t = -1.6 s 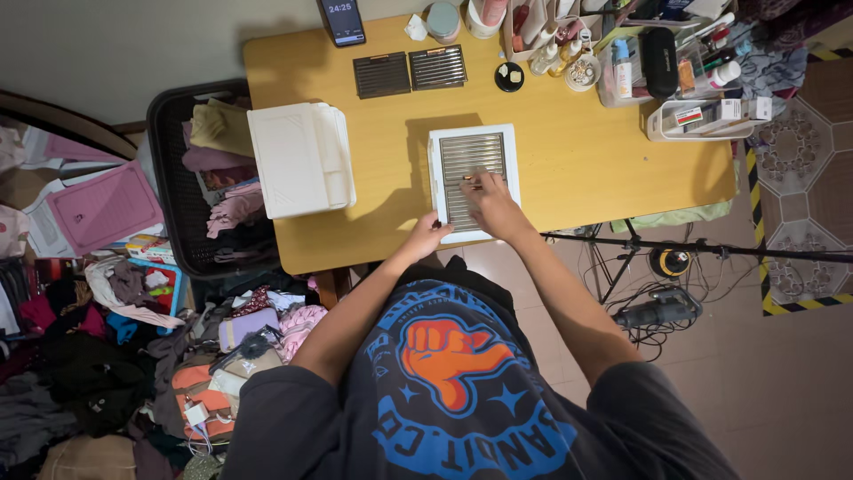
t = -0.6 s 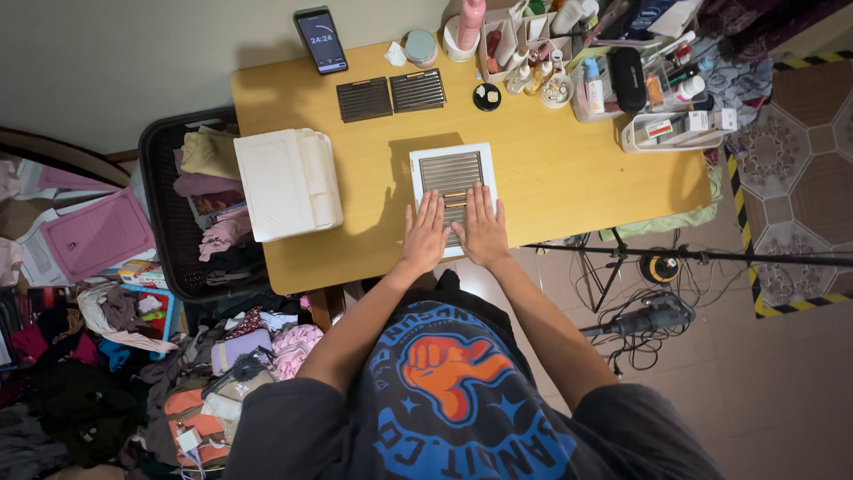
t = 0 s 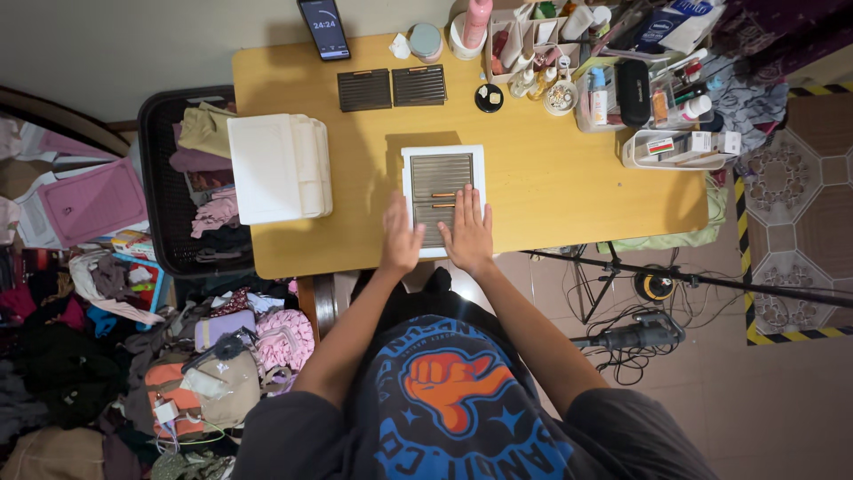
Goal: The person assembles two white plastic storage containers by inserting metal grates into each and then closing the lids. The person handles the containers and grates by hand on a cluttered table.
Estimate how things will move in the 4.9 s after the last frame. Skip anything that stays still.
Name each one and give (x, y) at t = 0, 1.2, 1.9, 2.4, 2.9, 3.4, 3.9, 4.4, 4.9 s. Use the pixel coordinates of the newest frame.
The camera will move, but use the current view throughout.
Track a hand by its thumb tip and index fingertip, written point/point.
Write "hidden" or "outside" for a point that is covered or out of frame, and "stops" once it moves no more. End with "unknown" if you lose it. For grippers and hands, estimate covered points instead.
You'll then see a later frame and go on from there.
white plastic container with grate doors: (444, 200) (443, 200) (443, 202) (443, 204) (447, 199) (528, 199) (594, 192) stops
left hand: (419, 226)/(402, 200) (402, 241)/(396, 227) (401, 241)/(397, 227) (408, 228)/(399, 208) (414, 223)/(418, 192) (505, 218)/(508, 184) (592, 215)/(588, 184) (595, 216)/(588, 184) (586, 175)/(563, 161)
right hand: (441, 225)/(463, 192) (485, 207)/(491, 194) (477, 204)/(462, 202) (480, 200)/(487, 191) (484, 204)/(488, 185) (585, 204)/(590, 184) (668, 191)/(672, 175) (677, 187)/(682, 167) (659, 179)/(710, 158)

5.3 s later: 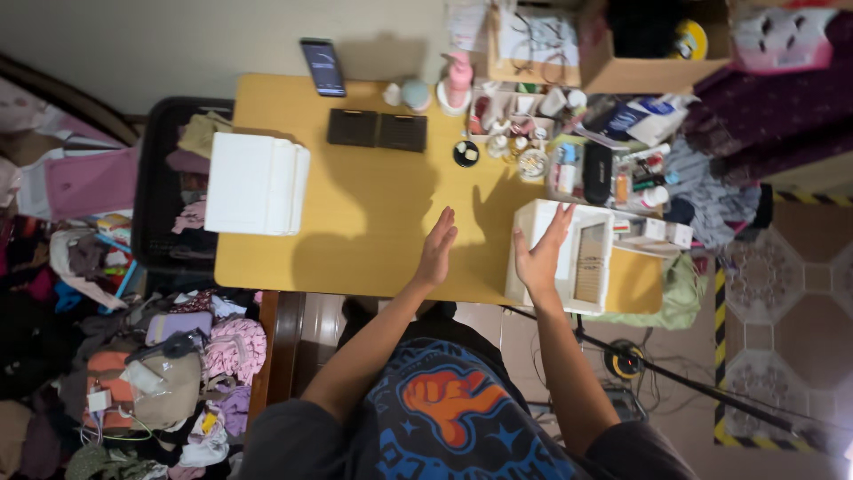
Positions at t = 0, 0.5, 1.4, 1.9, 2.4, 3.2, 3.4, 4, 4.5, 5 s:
white foldable plastic container: (247, 183) (247, 183) (247, 183) (241, 204) (247, 205) (307, 199) (347, 221) (384, 258) (400, 264) (405, 258)
left hand: (452, 228)/(448, 209) (294, 235)/(300, 219) (195, 239)/(204, 242) (197, 239)/(213, 238) (209, 239)/(218, 240) (226, 197)/(224, 184) (273, 213)/(273, 198) (344, 251)/(334, 230) (370, 256)/(358, 238) (370, 256)/(360, 242)
right hand: (517, 231)/(563, 204) (344, 232)/(376, 199) (227, 206)/(249, 170) (218, 164)/(228, 139) (222, 165)/(232, 149) (315, 197)/(333, 193) (357, 234)/(374, 236) (401, 268)/(415, 263) (421, 268)/(425, 268) (425, 266)/(444, 261)

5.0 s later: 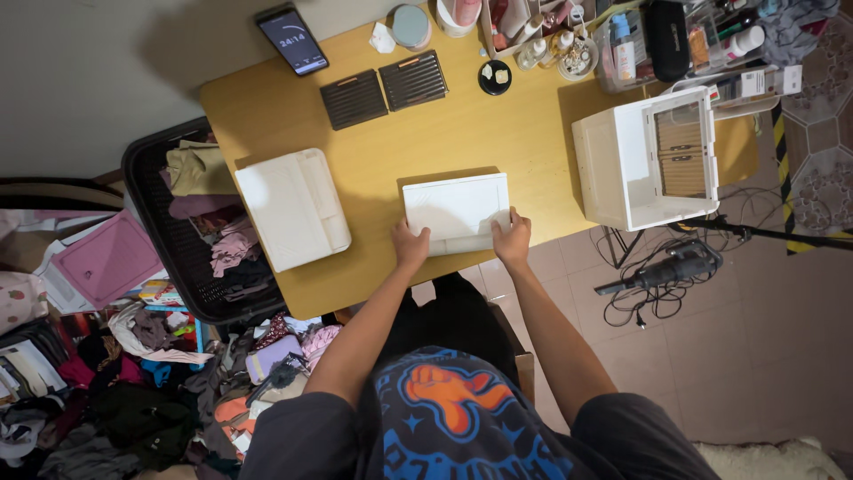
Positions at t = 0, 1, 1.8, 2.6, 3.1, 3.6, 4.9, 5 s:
left hand: (427, 230)/(407, 218) (396, 197)/(397, 189) (424, 227)/(414, 217) (457, 232)/(452, 221) (492, 228)/(485, 208) (499, 214)/(498, 192) (508, 210)/(505, 183) (507, 209)/(504, 183)
right hand: (493, 222)/(512, 208) (504, 187)/(516, 174) (501, 214)/(520, 196) (490, 239)/(490, 222) (507, 226)/(508, 208) (512, 210)/(508, 185) (523, 213)/(513, 184) (521, 217)/(512, 186)

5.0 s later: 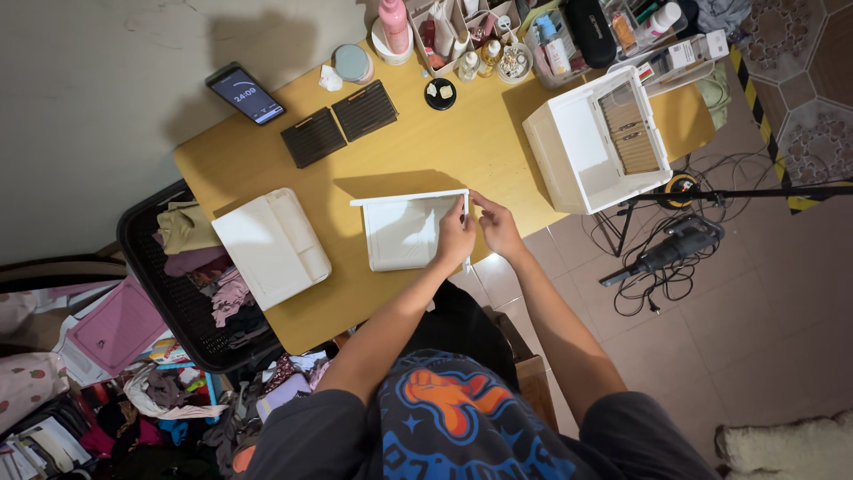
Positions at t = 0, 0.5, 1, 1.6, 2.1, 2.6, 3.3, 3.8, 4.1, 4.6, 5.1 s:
left hand: (470, 217)/(463, 192) (468, 218)/(469, 196) (462, 221)/(448, 202) (362, 242)/(352, 234) (360, 248)/(358, 244) (374, 258)/(378, 257) (344, 238)/(350, 227) (346, 239)/(351, 224) (353, 246)/(358, 229) (344, 239)/(353, 221) (345, 237)/(356, 226)
right hand: (487, 222)/(472, 194) (480, 221)/(467, 192) (483, 217)/(482, 184) (407, 260)/(418, 233) (412, 247)/(427, 231) (417, 251)/(424, 238) (367, 273)/(373, 259) (361, 256)/(362, 235) (358, 259)/(354, 238) (337, 238)/(348, 254) (352, 250)/(356, 236)

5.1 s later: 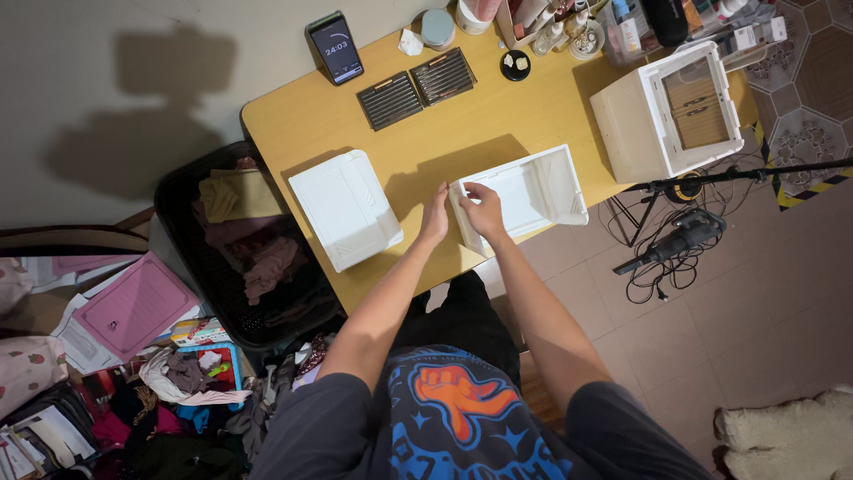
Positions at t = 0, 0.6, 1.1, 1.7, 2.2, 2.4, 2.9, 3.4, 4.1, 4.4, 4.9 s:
white foldable plastic container: (518, 199) (521, 196) (520, 199) (528, 190) (521, 190) (517, 193) (511, 188) (507, 170) (512, 175) stops
left hand: (442, 190)/(447, 181) (446, 192)/(454, 187) (450, 193)/(456, 188) (515, 220)/(506, 194) (503, 179)/(503, 185) (496, 176)/(491, 181) (490, 176)/(483, 174) (486, 185)/(484, 181) (485, 204)/(488, 205) (459, 226)/(463, 230) (457, 205)/(451, 215)
right hand: (462, 198)/(462, 186) (467, 209)/(454, 190) (465, 210)/(453, 193) (513, 205)/(510, 188) (530, 171)/(526, 173) (527, 165)/(525, 168) (527, 161)/(526, 164) (534, 175)/(525, 178) (509, 231)/(505, 206) (483, 227)/(480, 217) (470, 227)/(467, 221)

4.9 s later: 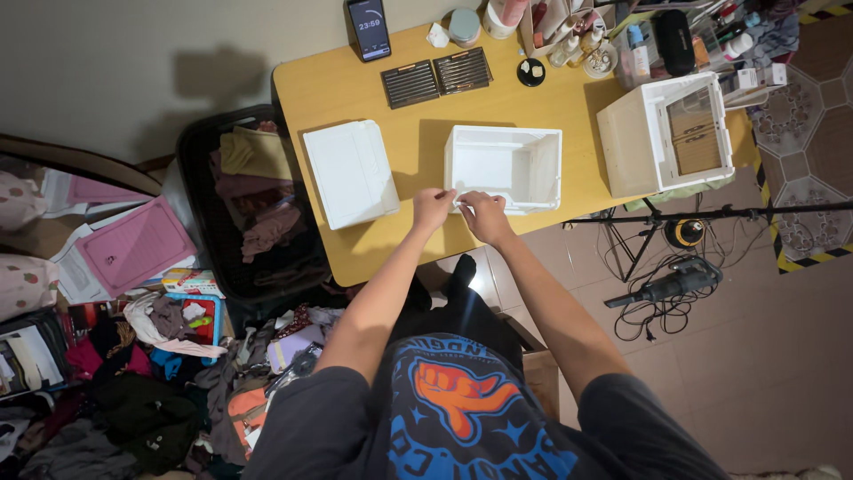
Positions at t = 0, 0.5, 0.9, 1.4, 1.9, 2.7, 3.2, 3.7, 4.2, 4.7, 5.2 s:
white foldable plastic container: (504, 169) (503, 172) (502, 172) (502, 166) (505, 163) (511, 168) (520, 166) (524, 166) (518, 167) (520, 169) (505, 165)
left hand: (453, 190)/(446, 200) (453, 192)/(448, 201) (452, 192)/(447, 201) (452, 188)/(446, 197) (505, 201)/(502, 187) (557, 214)/(553, 212) (561, 212)/(561, 211) (492, 195)/(468, 174) (449, 188)/(452, 194) (453, 171)/(461, 179) (450, 175)/(453, 176)
right hand: (462, 208)/(460, 203) (455, 213)/(455, 208) (454, 213)/(454, 211) (457, 213)/(455, 203) (546, 203)/(550, 191) (562, 205)/(558, 201) (567, 205)/(563, 201) (569, 200)/(562, 195) (575, 193)/(554, 191) (568, 155)/(568, 150) (553, 153)/(552, 150)

